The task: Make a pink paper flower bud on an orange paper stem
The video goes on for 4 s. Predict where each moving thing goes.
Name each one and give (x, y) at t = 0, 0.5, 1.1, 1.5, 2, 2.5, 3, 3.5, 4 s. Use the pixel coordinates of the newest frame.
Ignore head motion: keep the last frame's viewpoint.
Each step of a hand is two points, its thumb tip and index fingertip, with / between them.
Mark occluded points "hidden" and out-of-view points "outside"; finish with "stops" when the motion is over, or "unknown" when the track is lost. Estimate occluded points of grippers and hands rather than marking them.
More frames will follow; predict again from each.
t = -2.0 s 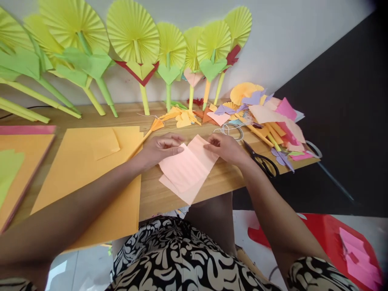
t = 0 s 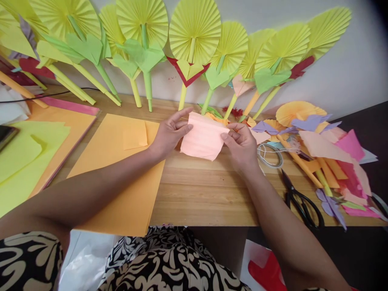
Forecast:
pink paper sheets: (204, 137) (216, 133) (218, 133) (216, 134) (213, 136) (214, 135) (215, 135) stops
left hand: (195, 125)/(192, 109) (202, 129)/(204, 123) (206, 144)/(199, 150) (206, 140)/(203, 143) (207, 148)/(207, 141) (204, 147)/(206, 139) (204, 144)/(204, 138) (203, 132)/(198, 141) (203, 151)/(198, 154)
right hand: (223, 134)/(227, 129) (221, 134)/(219, 128) (226, 132)/(222, 130) (226, 131)/(220, 137) (224, 132)/(218, 135) (228, 131)/(221, 138) (226, 132)/(223, 139) (226, 132)/(223, 136) (228, 131)/(223, 135)

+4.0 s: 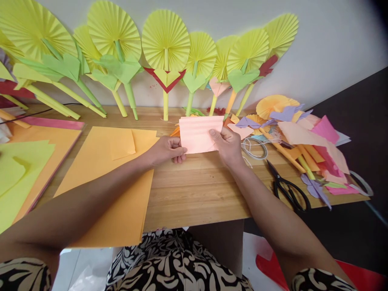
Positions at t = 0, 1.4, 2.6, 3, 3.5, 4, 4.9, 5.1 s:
pink paper sheets: (201, 135) (196, 133) (190, 139) (190, 139) (190, 140) (182, 132) (185, 135) (185, 134)
left hand: (189, 151)/(185, 156) (184, 135)/(181, 142) (182, 130)/(182, 134) (182, 132)/(180, 139) (179, 129)/(178, 135) (172, 122)/(170, 129) stops
right hand: (210, 130)/(207, 134) (207, 134)/(203, 129) (208, 132)/(211, 136) (209, 132)/(212, 136) (209, 131)/(214, 124) (193, 149)/(198, 149) (214, 143)/(206, 157) (201, 159)/(203, 163)

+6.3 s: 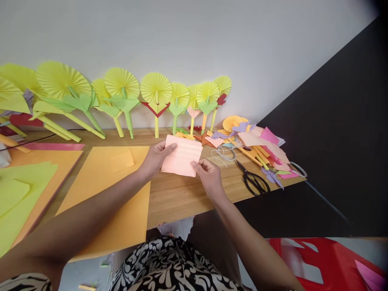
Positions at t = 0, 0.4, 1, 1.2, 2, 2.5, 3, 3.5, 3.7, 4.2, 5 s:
pink paper sheets: (182, 156) (185, 156) (188, 154) (188, 153) (183, 152) (185, 158) (189, 161) (189, 165) (189, 168) (186, 175) (182, 175)
black scissors: (252, 179) (252, 179) (252, 179) (252, 179) (249, 177) (254, 183) (247, 194) (227, 194) (225, 194) (227, 198) (222, 196)
left hand: (178, 145)/(180, 145) (183, 149)/(183, 152) (184, 153)/(185, 148) (184, 154)/(186, 148) (180, 151)/(180, 144) (182, 155)/(184, 146) (186, 160)/(189, 150) (188, 162)/(192, 151) (189, 164)/(194, 153) (185, 169)/(195, 158) (183, 169)/(193, 158)
right hand: (192, 163)/(196, 170) (198, 157)/(198, 157) (200, 159)/(201, 162) (200, 159)/(201, 162) (257, 183)/(254, 177) (254, 187)/(251, 176) (249, 202)/(227, 185) (222, 197)/(207, 188) (221, 197)/(205, 188) (225, 202)/(206, 190) (220, 201)/(202, 191)

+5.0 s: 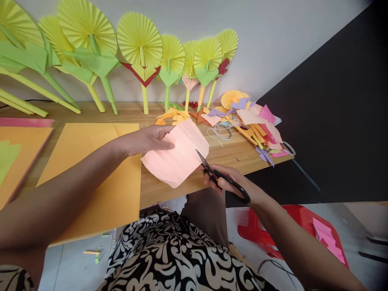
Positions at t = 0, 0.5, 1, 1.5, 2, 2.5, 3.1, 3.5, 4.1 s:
pink paper sheets: (177, 154) (176, 156) (175, 156) (177, 159) (174, 161) (172, 161) (174, 157) (171, 159) (179, 151)
black scissors: (219, 175) (217, 176) (215, 176) (216, 177) (210, 172) (209, 171) (208, 169) stops
left hand: (178, 148)/(189, 135) (178, 149)/(188, 138) (178, 149)/(189, 139) (179, 144)/(179, 149) (179, 146)/(178, 150) (177, 146)/(177, 150) (177, 142)/(177, 147) stops
right hand: (218, 180)/(198, 171) (212, 178)/(198, 176) (210, 178)/(199, 178) (208, 179)/(199, 179) (203, 176)/(208, 183) (202, 173)/(202, 175) (202, 171)/(202, 172) (203, 173)/(203, 174) (202, 170)/(203, 146)

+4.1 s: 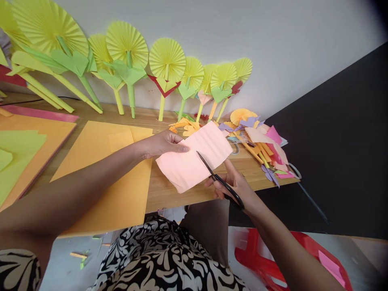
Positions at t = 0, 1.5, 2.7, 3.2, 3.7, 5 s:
pink paper sheets: (191, 160) (190, 164) (189, 168) (188, 169) (182, 174) (171, 176)
black scissors: (219, 180) (218, 180) (214, 177) (213, 176) (210, 173) (208, 168)
left hand: (191, 151)/(190, 154) (194, 153)/(191, 156) (194, 155)/(191, 159) (193, 155)/(191, 159) (193, 157)/(191, 161) (185, 162)/(180, 165)
right hand: (212, 181)/(212, 158) (209, 181)/(214, 187) (202, 182)/(214, 190) (197, 180)/(212, 185) (198, 176)/(196, 170) (195, 167)/(200, 169)

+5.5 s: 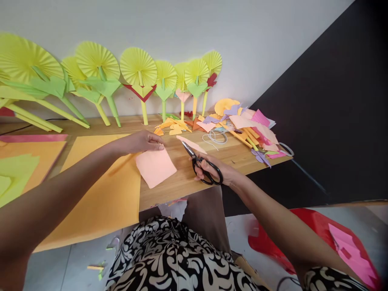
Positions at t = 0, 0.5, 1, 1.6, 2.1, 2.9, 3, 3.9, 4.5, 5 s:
pink paper sheets: (156, 167) (157, 168) (157, 168) (157, 168) (157, 168) (157, 168) (157, 168) (166, 168) (163, 171) (181, 163)
black scissors: (202, 164) (214, 171) (197, 159) (197, 159) (197, 159) (195, 158) (195, 159) (229, 149) stops
orange paper stem with fringed tip: (124, 162) (124, 162) (124, 162) (124, 162) (124, 162) (124, 162) (124, 162) (142, 144) (152, 126) (169, 126)
pink paper offcut: (193, 145) (178, 141) (186, 132) (255, 115) (250, 118) (238, 127) stops
left hand: (164, 148)/(165, 144) (181, 139)/(182, 141) (187, 132)/(184, 134) (143, 145)/(146, 143) (124, 163)/(129, 164) (147, 180)/(154, 176) (148, 181)/(155, 176) (134, 160)/(137, 147) (134, 145)/(139, 135) (160, 150)/(163, 147)
right hand: (201, 162)/(192, 163) (220, 167)/(199, 171) (203, 155)/(205, 132) (272, 111)/(269, 106) unknown

